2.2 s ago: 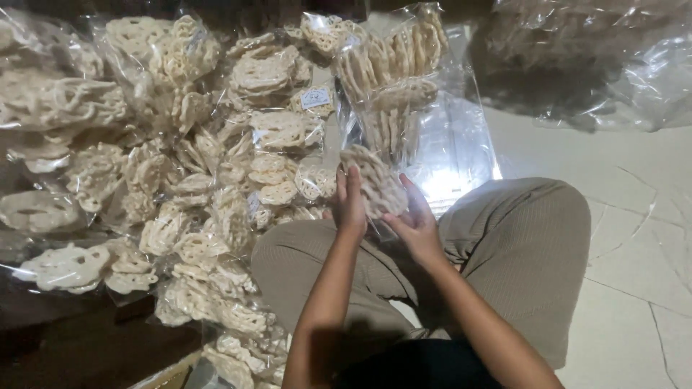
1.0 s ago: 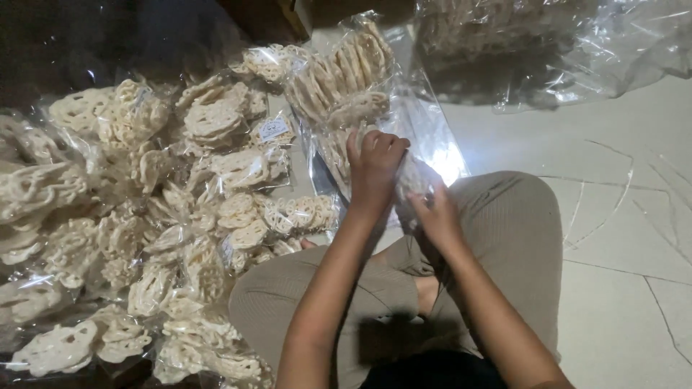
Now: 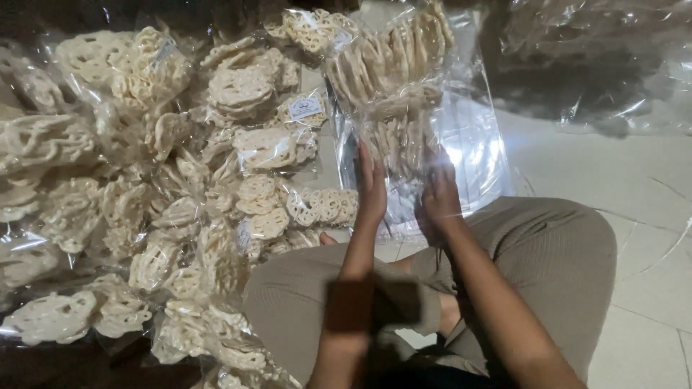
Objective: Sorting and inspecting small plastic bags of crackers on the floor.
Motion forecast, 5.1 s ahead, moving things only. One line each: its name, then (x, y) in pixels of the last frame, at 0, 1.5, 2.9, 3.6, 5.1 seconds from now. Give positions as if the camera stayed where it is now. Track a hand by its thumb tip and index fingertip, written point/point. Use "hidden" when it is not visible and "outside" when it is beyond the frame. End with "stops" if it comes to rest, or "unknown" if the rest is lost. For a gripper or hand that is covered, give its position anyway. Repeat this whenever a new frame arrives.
left hand: (376, 159)/(360, 140) (400, 253)/(401, 234) (400, 253)/(404, 233) (397, 252)/(405, 239) (399, 258)/(415, 249)
right hand: (428, 185)/(429, 152) (399, 313)/(406, 296) (399, 310)/(408, 293) (401, 300)/(407, 290) (404, 296)/(410, 293)

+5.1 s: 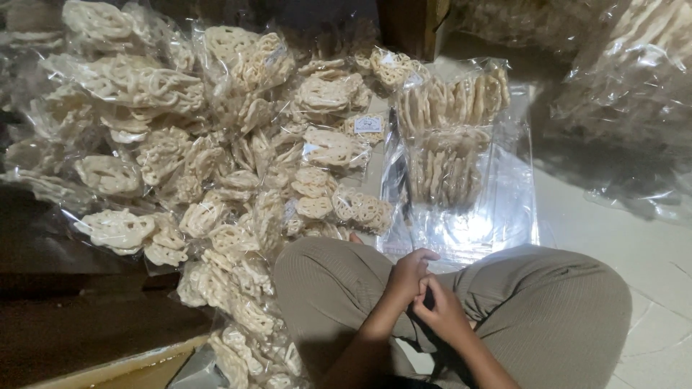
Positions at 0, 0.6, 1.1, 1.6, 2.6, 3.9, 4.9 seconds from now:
small bag of crackers: (240, 155) (240, 155) (209, 165) (220, 170) (466, 190) (443, 228) (429, 229)
left hand: (422, 264)/(437, 261) (353, 233)/(352, 201) (184, 178)/(204, 182) (175, 169)/(189, 161) (386, 200)/(406, 192) (442, 231)/(426, 211) (420, 227)/(409, 195)
right hand: (416, 302)/(423, 299) (418, 284)/(419, 285) (414, 281)/(418, 279) (413, 283)/(417, 281) (450, 208)/(472, 194) (493, 221)/(493, 222) (473, 221)/(472, 220)

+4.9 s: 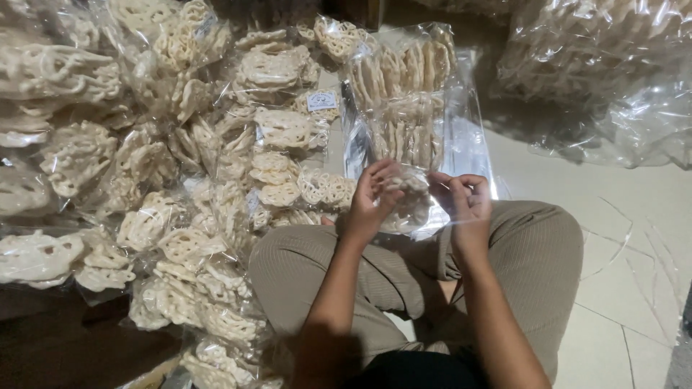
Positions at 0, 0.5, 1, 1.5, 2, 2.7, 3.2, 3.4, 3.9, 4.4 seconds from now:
small bag of crackers: (407, 198) (410, 211) (410, 217) (431, 201) (408, 175) (386, 158) (377, 188) (380, 194) (381, 189) (396, 195)
left hand: (404, 195)/(386, 165) (420, 204)/(410, 184) (419, 199)/(412, 186) (429, 211)/(415, 191) (408, 186)/(392, 178) (366, 166)/(365, 161) (344, 166)/(372, 160) (358, 160)/(361, 163) (356, 160)/(354, 169) (378, 172)/(364, 175)
right hand: (455, 182)/(453, 181) (427, 196)/(439, 173) (426, 191)/(435, 177) (452, 183)/(473, 161) (411, 196)/(431, 171) (380, 231)/(394, 176) (380, 234)/(396, 201) (372, 239)/(403, 186) (383, 225)/(404, 184) (384, 236)/(412, 189)

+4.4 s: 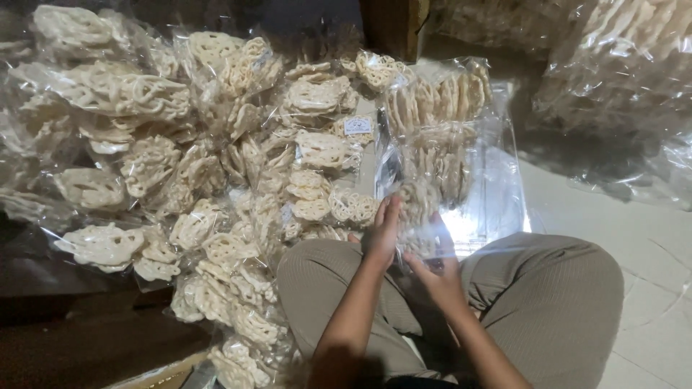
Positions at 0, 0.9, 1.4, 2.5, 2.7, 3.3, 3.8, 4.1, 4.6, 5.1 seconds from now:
small bag of crackers: (418, 218) (539, 243) (495, 257) (473, 176) (473, 171) (476, 178) stops
small bag of pale crackers: (101, 247) (101, 247) (101, 247) (101, 247) (101, 247) (101, 247) (101, 247) (101, 247) (100, 244) (114, 245)
left hand: (399, 194)/(388, 197) (452, 197)/(477, 178) (497, 189)/(509, 186) (417, 161)/(394, 156) (426, 163)/(401, 157) (425, 183)/(399, 169) (374, 195)/(353, 177) (324, 188)/(307, 165) (159, 244)/(129, 239) (175, 242)/(148, 246)
right hand: (403, 256)/(433, 213) (538, 276)/(565, 239) (500, 284)/(502, 243) (471, 188)/(486, 169) (478, 190)/(484, 165) (482, 187)/(495, 173) (488, 190)/(500, 182) stops

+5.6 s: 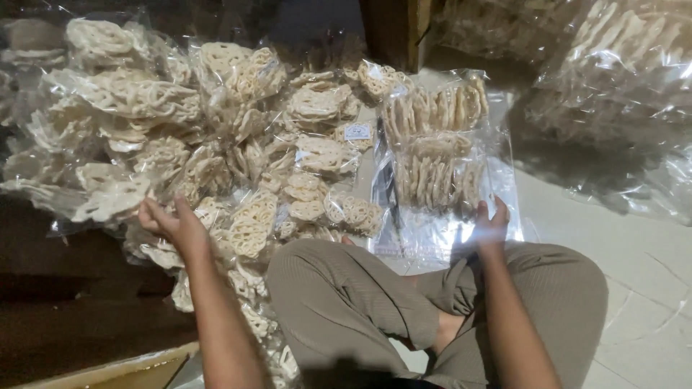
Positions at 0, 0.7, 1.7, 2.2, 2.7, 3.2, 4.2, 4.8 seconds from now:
small bag of pale crackers: (111, 201) (413, 154) (412, 194) (413, 198) stops
left hand: (186, 193)/(150, 197) (353, 166)/(379, 161) (397, 191)/(402, 184) (403, 198)/(399, 188) stops
right hand: (481, 204)/(493, 199) (438, 252)/(437, 241) (402, 224)/(440, 195) (400, 217)/(439, 196) (407, 227)/(439, 202) (408, 225)/(437, 199) (414, 223)/(439, 202) (414, 223)/(440, 202)

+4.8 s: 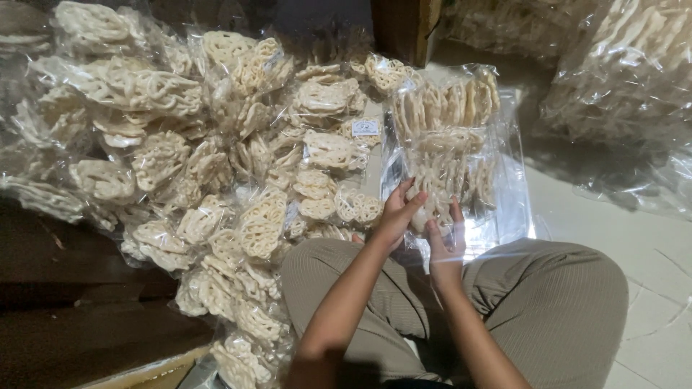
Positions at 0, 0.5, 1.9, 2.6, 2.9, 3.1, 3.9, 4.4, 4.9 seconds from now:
small bag of pale crackers: (432, 198) (433, 197) (443, 194) (430, 184) (441, 181) (450, 180) (432, 194) (432, 192) (432, 198)
left hand: (425, 195)/(418, 179) (426, 195)/(418, 180) (422, 194)/(426, 184) (421, 190)/(407, 178) (428, 196)/(428, 183) (423, 192)/(418, 177) (413, 188)/(408, 177) stops
right hand: (434, 219)/(459, 197) (433, 218)/(458, 194) (444, 219)/(471, 193) (428, 238)/(444, 191) (444, 223)/(459, 192) (459, 218)/(474, 195) (439, 220)/(463, 193) (445, 223)/(464, 197) (436, 226)/(465, 195)

